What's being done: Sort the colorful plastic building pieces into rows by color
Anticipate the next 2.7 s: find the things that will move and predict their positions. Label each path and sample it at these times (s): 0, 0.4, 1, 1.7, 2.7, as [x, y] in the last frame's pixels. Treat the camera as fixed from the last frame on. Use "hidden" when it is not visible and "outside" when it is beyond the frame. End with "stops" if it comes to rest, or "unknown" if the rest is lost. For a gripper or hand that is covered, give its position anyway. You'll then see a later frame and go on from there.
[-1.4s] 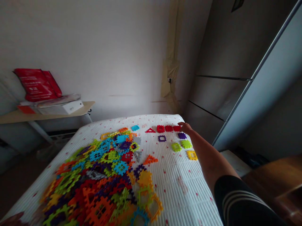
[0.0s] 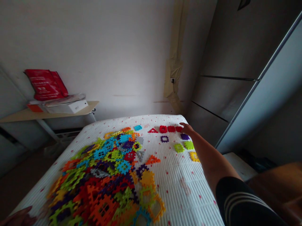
orange triangular building piece: [152, 160] [152, 160] [152, 160] [141, 163] [139, 163]

